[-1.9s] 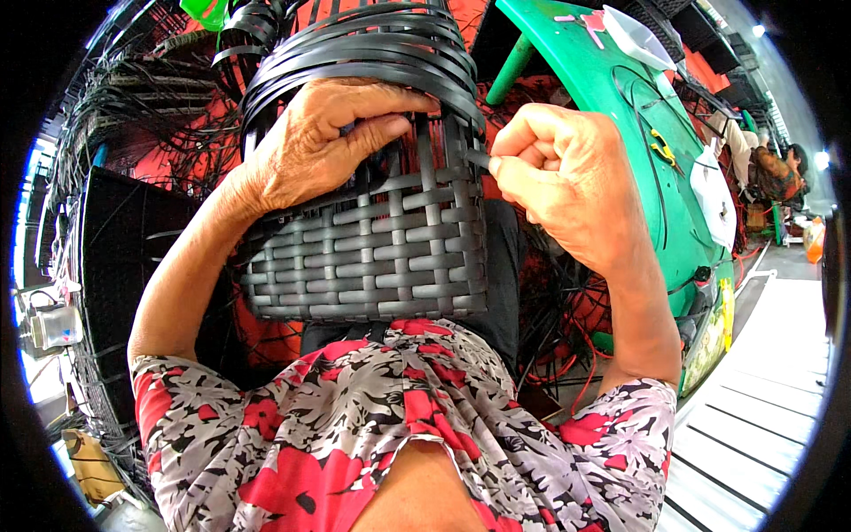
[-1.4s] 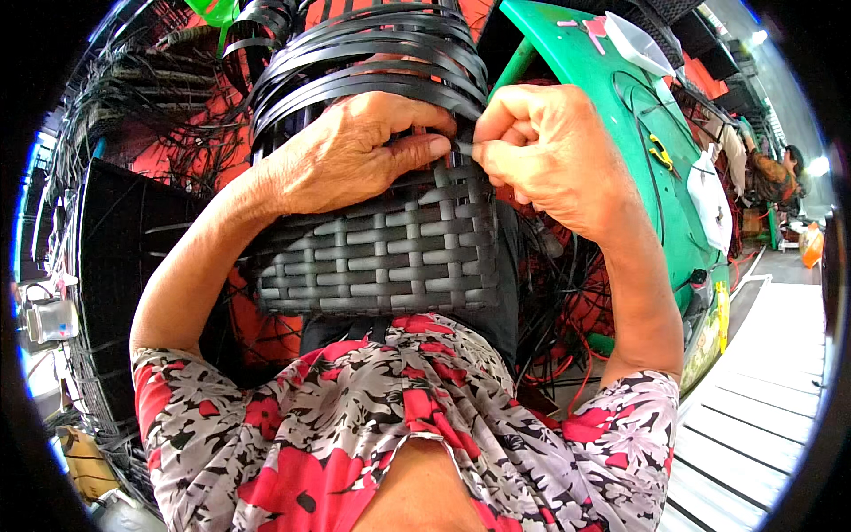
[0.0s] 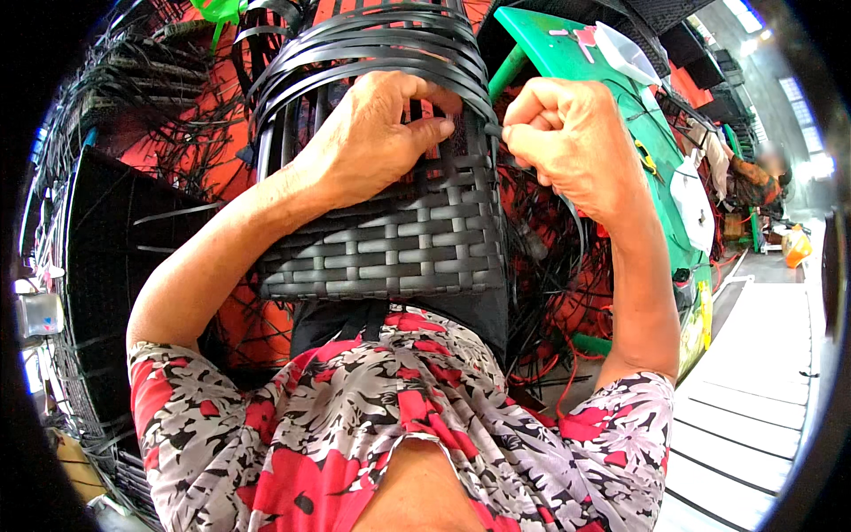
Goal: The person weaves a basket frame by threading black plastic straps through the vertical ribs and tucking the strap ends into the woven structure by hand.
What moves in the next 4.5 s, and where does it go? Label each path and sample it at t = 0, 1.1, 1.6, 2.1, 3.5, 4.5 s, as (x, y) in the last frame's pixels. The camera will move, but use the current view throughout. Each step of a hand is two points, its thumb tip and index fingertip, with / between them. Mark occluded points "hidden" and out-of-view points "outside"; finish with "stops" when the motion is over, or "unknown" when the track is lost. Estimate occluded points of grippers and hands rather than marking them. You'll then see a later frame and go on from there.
black woven basket frame: (380, 140) (382, 134) (393, 126) (389, 132) (381, 134) (378, 141)
black plastic strap: (499, 132) (519, 137) (490, 136) (472, 127) (461, 133) (395, 137)
left hand: (448, 129)/(448, 112) (478, 125)/(445, 118) (466, 119)/(451, 118) (460, 121)/(450, 113) (421, 139)/(430, 120) (374, 143)/(377, 132)
right hand: (515, 135)/(517, 137) (538, 140)/(543, 143) (515, 136)/(509, 133) (481, 134)/(490, 123) (496, 130)/(482, 123) (414, 133)/(416, 128)

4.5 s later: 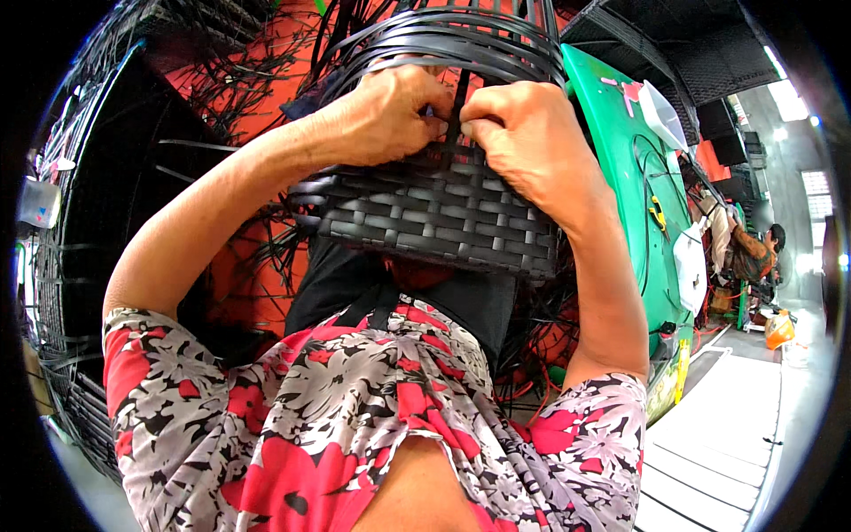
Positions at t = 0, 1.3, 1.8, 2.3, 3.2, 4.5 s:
black woven basket frame: (439, 126) (457, 125) stops
black plastic strap: (456, 126) (390, 64) (369, 80) (414, 112) (323, 175) (515, 171)
left hand: (434, 126)/(439, 118) (363, 62)/(368, 69) (326, 108)/(347, 115) (378, 107)/(384, 124) (161, 184)/(158, 173) (293, 156)/(292, 133)
right hand: (477, 127)/(478, 124) (418, 77)/(417, 72) (385, 87)/(392, 94) (428, 92)/(427, 92) (681, 221)/(688, 211) (570, 277)/(640, 204)

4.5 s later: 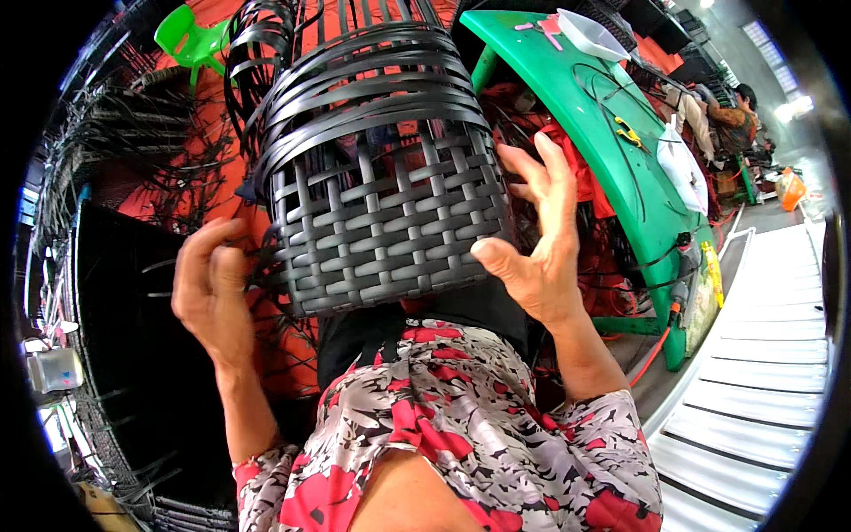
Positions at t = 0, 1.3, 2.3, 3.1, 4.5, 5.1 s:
black woven basket frame: (379, 153) (355, 146) (355, 151) (362, 153) (326, 175) (330, 171)
left hand: (240, 248)/(233, 231) (373, 146)/(379, 141) (372, 149)/(384, 141) (425, 317)/(395, 143) (355, 341)/(295, 201) (293, 179)/(307, 151)
right hand: (475, 250)/(539, 141) (462, 139)/(458, 127) (461, 137)/(470, 125) (402, 303)/(477, 142) (352, 351)/(392, 211) (362, 354)/(407, 215)

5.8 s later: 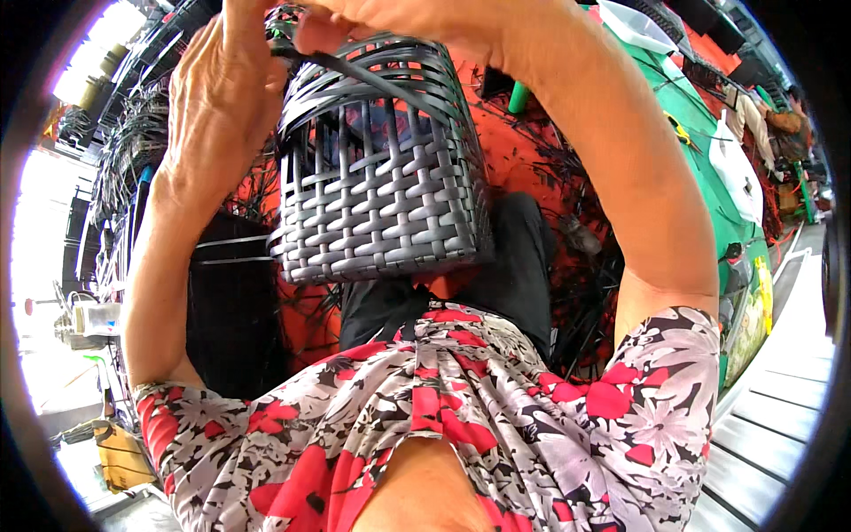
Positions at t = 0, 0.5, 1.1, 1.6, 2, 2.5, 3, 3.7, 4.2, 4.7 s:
black plastic strap: (332, 64) (300, 28) (526, 67) (554, 90) (517, 192) (453, 223) (482, 223) (638, 181) (633, 73) (655, 16)
left hand: (255, 38)/outside (230, 88)/(232, 71) (303, 44)/(339, 8) (599, 235)/(622, 191) (468, 216)/(470, 170) (383, 287)/(383, 284) (439, 321)/(449, 303) (456, 139)/(476, 85) (460, 118)/(469, 109) (529, 132)/(519, 111)
right hand: (268, 24)/outside outside (582, 25)/(572, 33) (498, 33)/(498, 79) (543, 193)/(573, 210) (620, 154)/(615, 157) (524, 230)/(487, 286) unknown

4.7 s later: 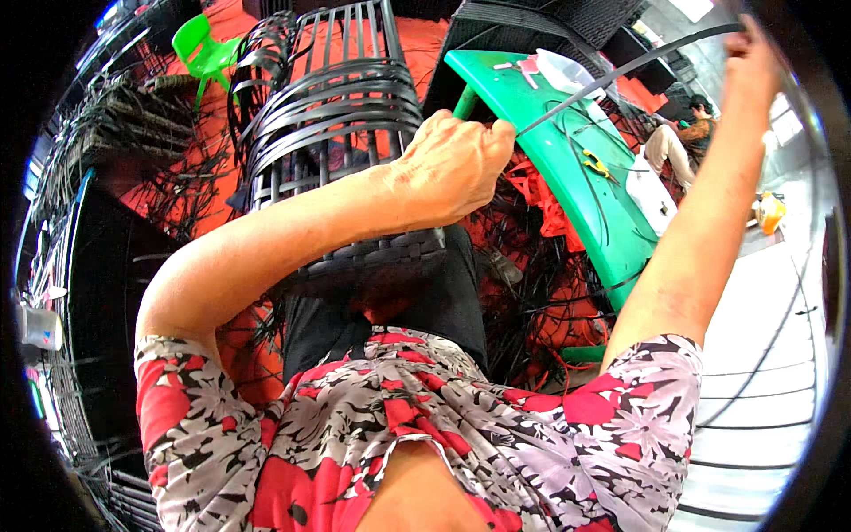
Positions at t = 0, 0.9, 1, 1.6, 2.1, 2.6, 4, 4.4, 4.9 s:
black woven basket frame: (343, 146) (343, 146) (343, 146) (343, 146) (343, 146) (343, 146) (328, 155) (297, 162) (306, 153)
black plastic strap: (618, 73) (554, 106) (545, 91) (506, 190) (503, 179) (469, 146) (433, 128) (390, 127) (384, 136)
left hand: (498, 161)/(492, 142) (560, 58)/(569, 104) (519, 39)/(538, 65) outside/(390, 4) (554, 234)/(559, 268) (530, 224)/(525, 233) (347, 147)/(348, 152) (310, 148)/(315, 149) (348, 141)/(349, 145)

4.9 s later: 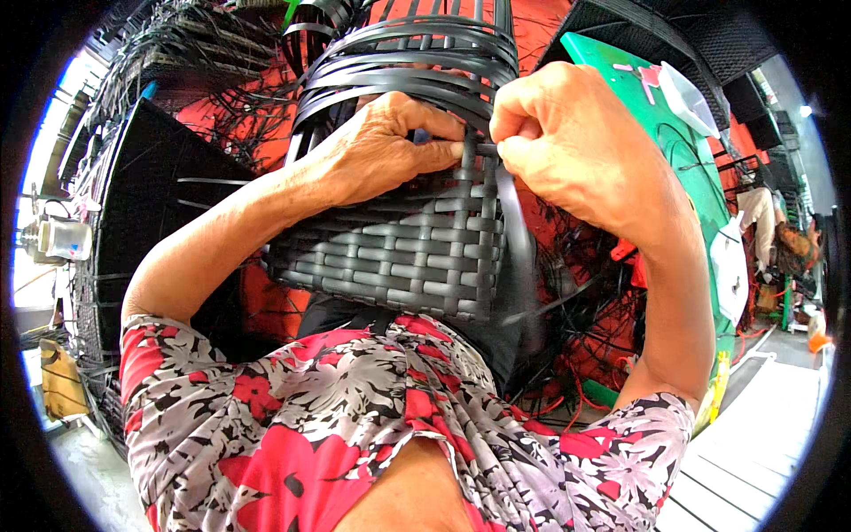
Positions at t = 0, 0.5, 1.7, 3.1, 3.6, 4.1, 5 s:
black woven basket frame: (406, 153) (433, 136) stops
black plastic strap: (505, 180) (484, 143) (434, 117) (392, 89) (397, 105) (400, 123) (416, 131)
left hand: (459, 157)/(458, 155) (448, 121)/(452, 121) (423, 95)/(413, 101) (356, 111)/(368, 96) (360, 131)/(378, 102) stops
right hand: (518, 144)/(517, 141) (479, 132)/(477, 120) (442, 115)/(449, 110) (413, 102)/(418, 108) (427, 104)/(428, 107) (419, 120)/(420, 124) (440, 133)/(428, 128)

